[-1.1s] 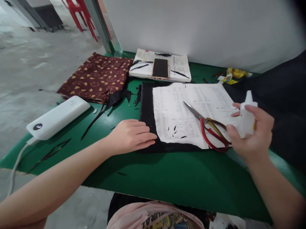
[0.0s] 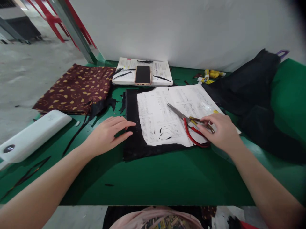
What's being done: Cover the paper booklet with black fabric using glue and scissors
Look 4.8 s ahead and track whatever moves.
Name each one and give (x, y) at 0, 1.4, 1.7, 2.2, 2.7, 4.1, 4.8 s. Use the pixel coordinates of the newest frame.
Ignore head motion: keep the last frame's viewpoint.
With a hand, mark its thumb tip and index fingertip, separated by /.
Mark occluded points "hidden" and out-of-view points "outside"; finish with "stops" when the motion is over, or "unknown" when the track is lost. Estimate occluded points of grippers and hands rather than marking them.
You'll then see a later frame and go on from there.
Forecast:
scissors with red and yellow handles: (187, 120) (189, 120) (189, 118) (197, 112) (196, 112) (224, 107) (225, 105)
open paper booklet with black fabric cover: (171, 117) (171, 117) (171, 117) (171, 117) (171, 117) (171, 116) (163, 115)
left hand: (130, 133)/(135, 126) (156, 145)/(156, 144) (155, 141)/(155, 141) (167, 181)/(175, 178) (171, 196)/(179, 175) (157, 186)/(156, 153) (137, 168)/(138, 150)
right hand: (199, 125)/(202, 121) (193, 130)/(196, 126) (194, 129)/(198, 124) (199, 123)/(205, 115) (197, 127)/(202, 115) (217, 115)/(224, 115) (215, 115)/(224, 114)

